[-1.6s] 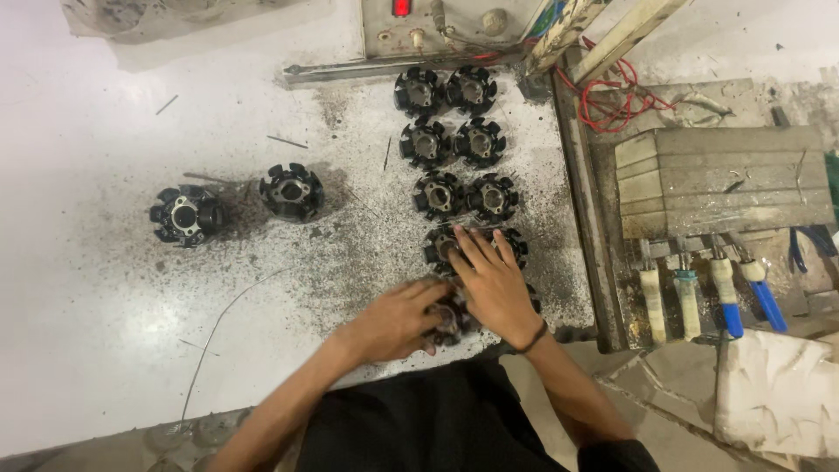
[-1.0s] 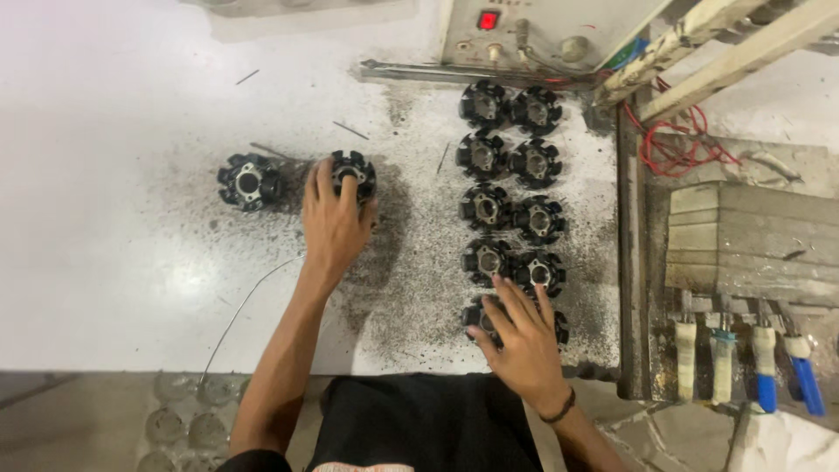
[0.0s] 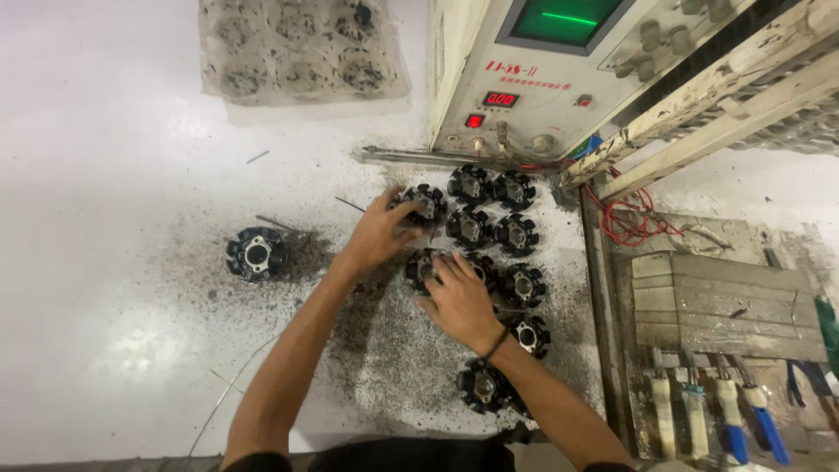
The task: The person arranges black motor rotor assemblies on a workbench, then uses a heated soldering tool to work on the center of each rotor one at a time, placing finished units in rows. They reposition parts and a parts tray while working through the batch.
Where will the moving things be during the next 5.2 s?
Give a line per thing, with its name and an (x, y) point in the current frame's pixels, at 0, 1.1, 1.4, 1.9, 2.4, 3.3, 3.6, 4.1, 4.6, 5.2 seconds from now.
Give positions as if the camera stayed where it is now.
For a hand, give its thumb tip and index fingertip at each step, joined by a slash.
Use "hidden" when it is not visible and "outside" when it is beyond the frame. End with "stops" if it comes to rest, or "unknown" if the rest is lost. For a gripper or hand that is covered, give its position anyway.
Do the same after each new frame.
black rotor assembly: (425, 270) (428, 241) stops
black rotor assembly: (422, 206) (427, 189) stops
black rotor assembly: (256, 254) (256, 254) (259, 255) (306, 260) (358, 260) (360, 245) (367, 247) (416, 364) (424, 347) (429, 339)
black rotor assembly: hidden hidden hidden (263, 256) (263, 256) (391, 272) (433, 310) (427, 286) stops
black rotor assembly: hidden hidden hidden hidden hidden (266, 255) (266, 255) (266, 255) (280, 254) (428, 407)
left hand: (422, 238)/(423, 213) (419, 208)/(418, 175) (304, 243)/(274, 233) (339, 258)/(315, 251) (375, 269)/(355, 252) (403, 306)/(397, 264) (400, 285)/(388, 256) (406, 379)/(407, 353) (304, 273)/(284, 258) (414, 370)/(421, 346)
right hand: (421, 296)/(432, 279) (442, 237)/(453, 222) (422, 258)/(429, 237) (417, 256)/(431, 240) (419, 256)/(430, 237) (421, 252)/(427, 232) (423, 316)/(427, 287) (432, 312)/(435, 278) (423, 377)/(432, 347) (426, 446)/(431, 412)

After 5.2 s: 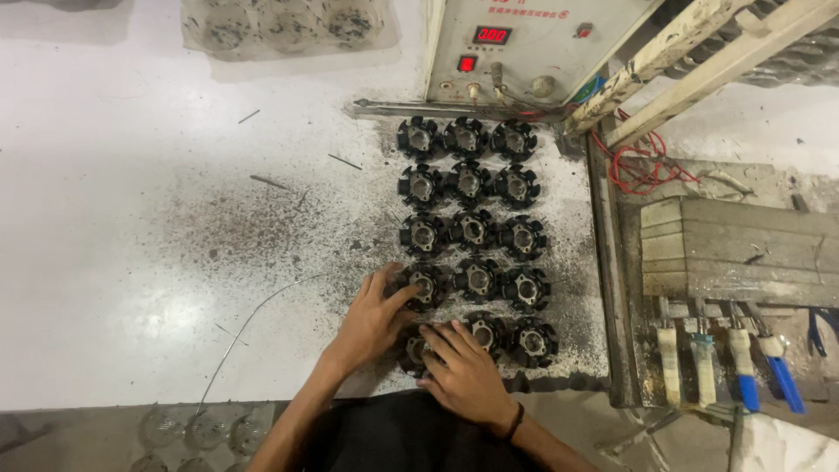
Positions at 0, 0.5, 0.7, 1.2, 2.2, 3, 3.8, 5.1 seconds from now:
cream-handled soldering iron: (669, 351) (669, 351) (669, 351) (669, 351) (646, 414) (598, 366) (625, 419) (643, 384)
thin solder wire: (239, 334) (239, 334) (239, 334) (239, 334) (526, 344) (596, 361) (545, 354) hidden
left hand: (408, 316)/(414, 293) (416, 380)/(405, 393) (448, 411)/(434, 427) (478, 373)/(454, 389) (487, 348)/(494, 343) (560, 373)/(569, 365) (518, 376)/(526, 362) (529, 318)/(528, 309)
right hand: (421, 387)/(426, 356) (433, 395)/(427, 406) (450, 399)/(437, 432) (463, 383)/(460, 397) (627, 416)/(646, 417) (646, 399)/(606, 362) (632, 423)/(628, 413) (657, 386)/(651, 390)

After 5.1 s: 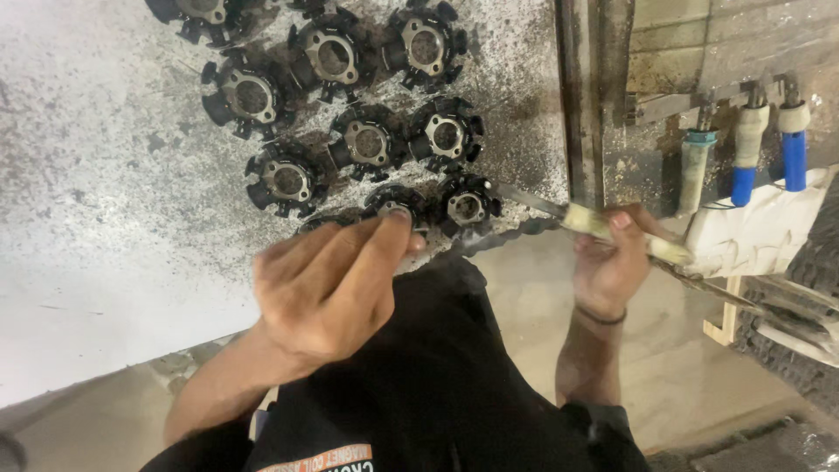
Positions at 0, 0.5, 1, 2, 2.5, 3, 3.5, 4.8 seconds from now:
cream-handled soldering iron: (596, 224) (533, 199) (506, 216) (497, 132) (492, 128) (456, 101) (497, 47) outside
thin solder wire: hidden (421, 156) (404, 127) (358, 47) (376, 91) (295, 130) (186, 183) (171, 229)
left hand: (409, 226)/(402, 216) (397, 180)/(412, 156) (410, 177)/(420, 157) (354, 59)/(376, 38) (370, 79)/(384, 65) (382, 80)/(393, 62) outside outside
right hand: (615, 219)/(607, 223) (563, 197)/(553, 207) (521, 209)/(526, 215) (529, 134)/(526, 112) (530, 129)/(524, 112) (484, 85)/(490, 77) (546, 45)/(533, 36) outside

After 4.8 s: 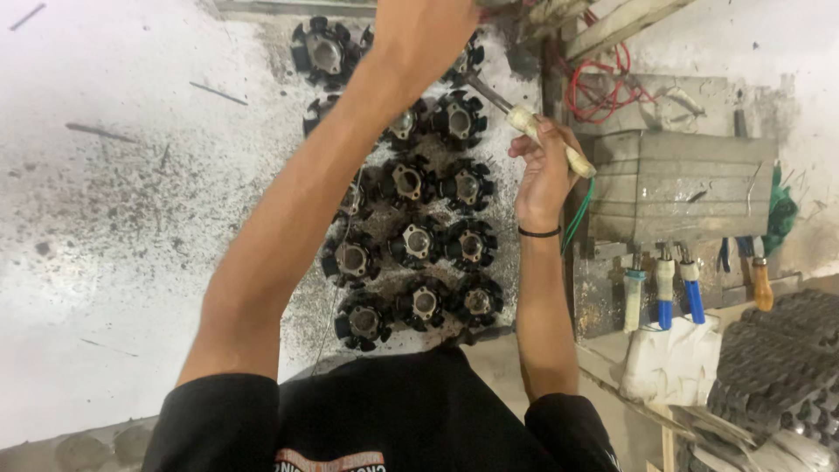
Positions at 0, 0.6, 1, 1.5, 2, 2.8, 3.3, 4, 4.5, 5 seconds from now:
cream-handled soldering iron: (535, 128) (516, 93) (545, 105) (471, 97) (447, 44) (465, 107) (455, 94) (477, 131) (466, 162) (467, 148)
thin solder wire: (337, 282) hidden hidden hidden hidden hidden (316, 273) hidden hidden hidden
left hand: (451, 20)/(461, 2) (427, 73)/(435, 64) (401, 49)/(406, 51) (354, 64)/(367, 58) (367, 66)/(379, 59) (358, 89)/(368, 76) (362, 76)/(368, 63) (361, 116)/(376, 105) (360, 130)/(371, 118) (363, 122)/(372, 111)
right hand: (550, 129)/(539, 127) (520, 85)/(515, 85) (562, 87)/(553, 96) (481, 94)/(472, 89) (443, 32)/(449, 39) (468, 107)/(465, 96) (455, 87)/(452, 78) (485, 122)/(477, 113) (469, 156)/(464, 148) (468, 139)/(463, 134)

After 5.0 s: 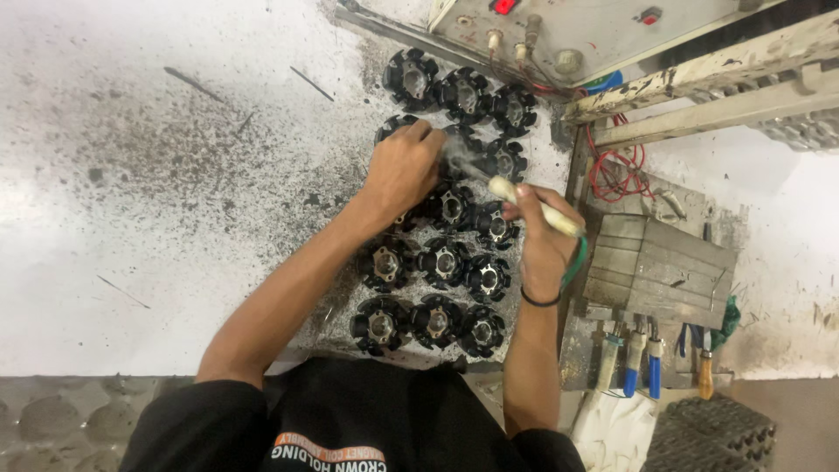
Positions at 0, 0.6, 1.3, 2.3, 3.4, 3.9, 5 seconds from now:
cream-handled soldering iron: (519, 198) (503, 276) (504, 275) (493, 345) (510, 332) (484, 403) (448, 403)
left hand: (427, 150)/(437, 143) (415, 223)/(430, 212) (418, 223)/(429, 213) (412, 283)/(422, 271) (415, 285)/(418, 274) (406, 347)/(419, 332) (346, 353)/(363, 341)
right hand: (523, 191)/(518, 185) (513, 282)/(508, 266) (512, 278)/(509, 262) (503, 353)/(499, 338) (515, 328)/(509, 316) (505, 417)/(491, 396) (483, 427)/(467, 400)

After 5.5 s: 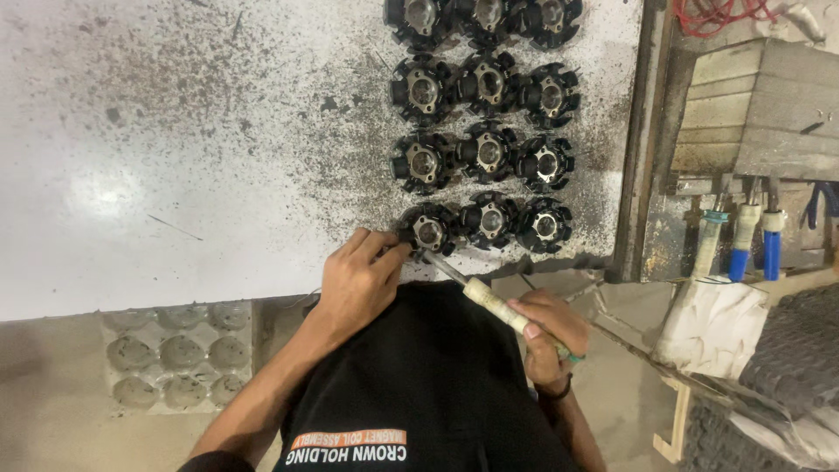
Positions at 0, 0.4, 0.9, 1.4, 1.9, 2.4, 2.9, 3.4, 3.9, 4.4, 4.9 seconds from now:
cream-handled soldering iron: (498, 307) (518, 285) (506, 232) (505, 228) (471, 227) (511, 172) (493, 153) (514, 117) (505, 82) (494, 70) (495, 65)
left hand: (396, 262)/(406, 248) (398, 260)/(406, 244) (382, 186)/(395, 166) (387, 189)/(395, 170) (399, 192)/(409, 169) (375, 79)/(391, 58) (384, 108)/(398, 91) (386, 98)/(390, 94) (373, 20)/outside (384, 28)/(388, 14) (386, 25)/(390, 16)
right hand: (529, 327)/(516, 298) (561, 288)/(540, 273) (547, 255)/(535, 230) (541, 245)/(530, 223) (494, 246)/(488, 228) (561, 188)/(536, 172) (538, 160)/(521, 147) (574, 96)/(545, 97) (557, 88)/(530, 76) (550, 73)/(523, 68) (548, 66)/(525, 62)

